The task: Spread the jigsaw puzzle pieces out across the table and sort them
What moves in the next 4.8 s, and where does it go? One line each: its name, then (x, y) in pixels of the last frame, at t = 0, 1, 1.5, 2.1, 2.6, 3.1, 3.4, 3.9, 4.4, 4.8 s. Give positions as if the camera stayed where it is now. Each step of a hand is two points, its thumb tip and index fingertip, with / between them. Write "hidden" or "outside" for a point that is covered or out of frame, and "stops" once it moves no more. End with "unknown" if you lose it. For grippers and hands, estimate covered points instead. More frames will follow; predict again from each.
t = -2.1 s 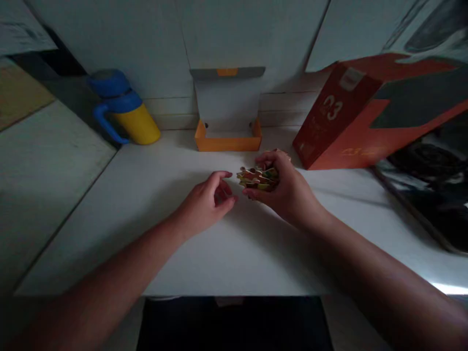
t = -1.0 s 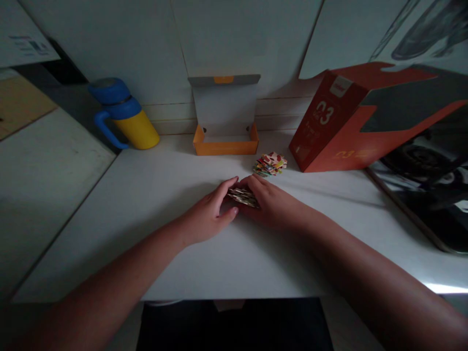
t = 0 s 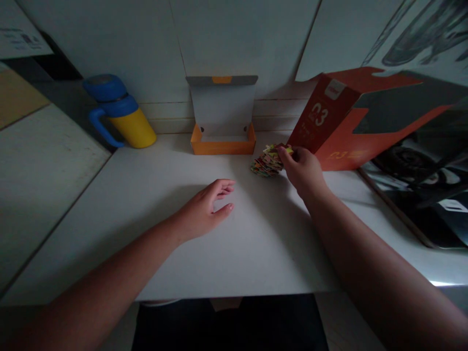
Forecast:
stack of colorful jigsaw pieces: (277, 153) (261, 159) (240, 179) (239, 179) (245, 171) (245, 172) (241, 176) (241, 173) (236, 169) (240, 166)
pile of red and pink jigsaw pieces: (264, 168) (254, 171) hidden hidden hidden hidden hidden hidden hidden hidden
mint green jigsaw piece: hidden hidden hidden hidden hidden hidden hidden hidden (212, 178) (203, 174)
left hand: (232, 206)/(235, 186) (234, 205)/(235, 183) (239, 202)/(240, 176) (238, 200)/(234, 174) (236, 202)/(226, 170) (228, 199)/(230, 175) (228, 199)/(232, 178) (232, 209)/(243, 187) (216, 194)/(219, 180) (207, 188)/(209, 177)
right hand: (278, 147)/(280, 156) (259, 160)/(266, 158) (237, 186)/(247, 167) (234, 185)/(245, 166) (241, 171)/(253, 159) (241, 178)/(249, 158) (234, 198)/(231, 170) (253, 182)/(254, 164) (242, 184)/(244, 164) (218, 222)/(222, 188)

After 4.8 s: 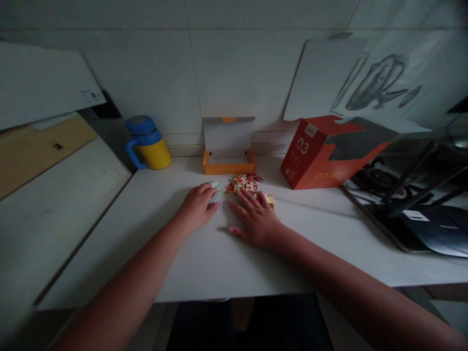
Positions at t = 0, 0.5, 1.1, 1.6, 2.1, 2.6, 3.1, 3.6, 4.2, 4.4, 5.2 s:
brown and yellow striped jigsaw piece: hidden hidden (332, 228) (352, 226) (352, 223) (338, 226) (323, 202) stops
mint green jigsaw piece: (214, 191) (207, 196) (208, 197) (213, 199) (216, 196) (217, 194) (215, 195) (215, 194) (193, 190) (190, 189) (161, 188)
left hand: (217, 203)/(219, 193) (214, 202)/(216, 192) (213, 202)/(215, 191) (214, 202)/(214, 192) (214, 202)/(214, 191) (214, 203)/(214, 192) (214, 204)/(214, 193) (213, 203)/(214, 192) (195, 192)/(191, 187) (192, 193)/(188, 184) (186, 187)/(181, 181)
right hand: (229, 232)/(230, 203) (253, 264)/(245, 228) (325, 198)/(320, 193) (319, 228)/(316, 211) (296, 217)/(289, 210) (328, 228)/(332, 216) (311, 201)/(309, 199) (262, 215)/(262, 195) (262, 213)/(261, 203) (264, 211)/(264, 203) (266, 211)/(266, 208)

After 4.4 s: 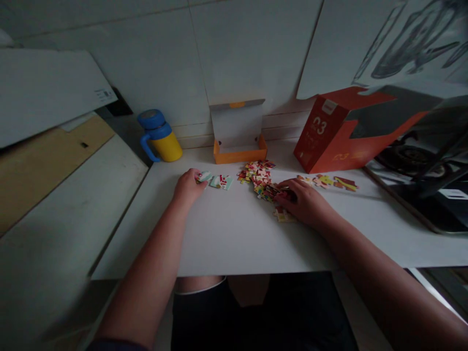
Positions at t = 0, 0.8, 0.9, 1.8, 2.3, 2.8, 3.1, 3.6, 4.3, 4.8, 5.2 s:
mint green jigsaw piece: (204, 176) (177, 175) (173, 175) stops
mint, red and white jigsaw piece: (221, 181) (221, 181) (221, 181) (221, 181) (219, 180) (198, 174) stops
reddish brown jigsaw piece: (282, 197) (282, 196) (283, 196) (283, 196) (282, 196) (282, 195) (282, 196) (283, 196) (298, 176) (295, 171) (295, 171)
left hand: (205, 182)/(201, 174) (199, 177)/(194, 171) (205, 180)/(204, 173) (202, 180)/(202, 177) (220, 185)/(221, 179) (202, 176)/(204, 173) (216, 181)/(220, 180) (217, 181)/(221, 178) (229, 189)/(228, 188) (215, 181)/(217, 180) (254, 205)/(264, 193)
right hand: (277, 196)/(277, 188) (279, 195)/(279, 193) (280, 195)/(280, 193) (279, 195)/(280, 194) (280, 195)/(280, 193) (280, 195)/(280, 194) (280, 195)/(280, 194) (280, 195)/(280, 194) (299, 173)/(305, 173) (275, 193)/(280, 183) (271, 215)/(265, 203)

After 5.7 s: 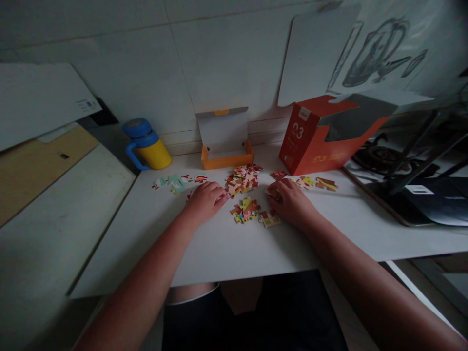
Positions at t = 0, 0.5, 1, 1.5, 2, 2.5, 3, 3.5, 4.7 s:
stack of colorful jigsaw pieces: (244, 191) (242, 188) (241, 191) (239, 203) (234, 197) (234, 199) (231, 198) (232, 197) hidden
left hand: (227, 197)/(225, 199) (235, 202)/(239, 191) (221, 191)/(218, 181) (230, 195)/(232, 179) (221, 195)/(227, 195) (223, 199)/(226, 192) (215, 192)/(217, 185) (217, 199)/(214, 199) (214, 194)/(214, 187)
right hand: (270, 198)/(268, 191) (246, 186)/(242, 173) (243, 187)/(243, 184) (234, 205)/(223, 189) (241, 190)/(233, 181) (244, 186)/(238, 178) (239, 192)/(233, 184) (236, 222)/(233, 202) (245, 192)/(244, 186)

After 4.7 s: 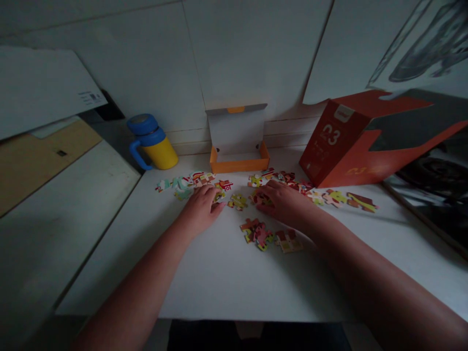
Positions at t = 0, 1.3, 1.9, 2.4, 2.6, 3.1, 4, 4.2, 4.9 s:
left hand: (222, 203)/(222, 195) (218, 207)/(224, 193) (204, 192)/(204, 185) (201, 193)/(205, 184) (200, 191)/(202, 183) (216, 223)/(214, 220) (222, 207)/(222, 210) (222, 207)/(222, 211) (222, 209)/(222, 214)
right hand: (259, 204)/(257, 195) (268, 209)/(253, 198) (267, 203)/(254, 194) (267, 202)/(255, 194) (268, 201)/(255, 195) (273, 201)/(263, 196) (283, 184)/(286, 177) (286, 181)/(286, 173) (274, 184)/(268, 183)

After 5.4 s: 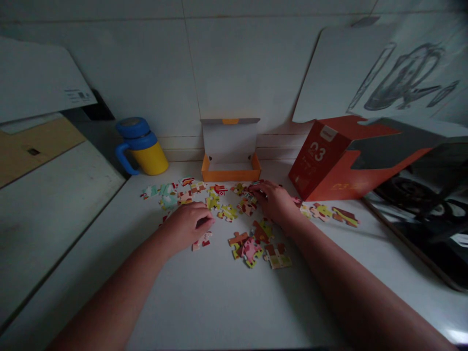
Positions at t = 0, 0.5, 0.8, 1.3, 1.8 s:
right hand: (257, 192)/(250, 191) (266, 192)/(257, 191) (281, 193)/(274, 189) (266, 204)/(253, 204) (288, 218)/(285, 208)

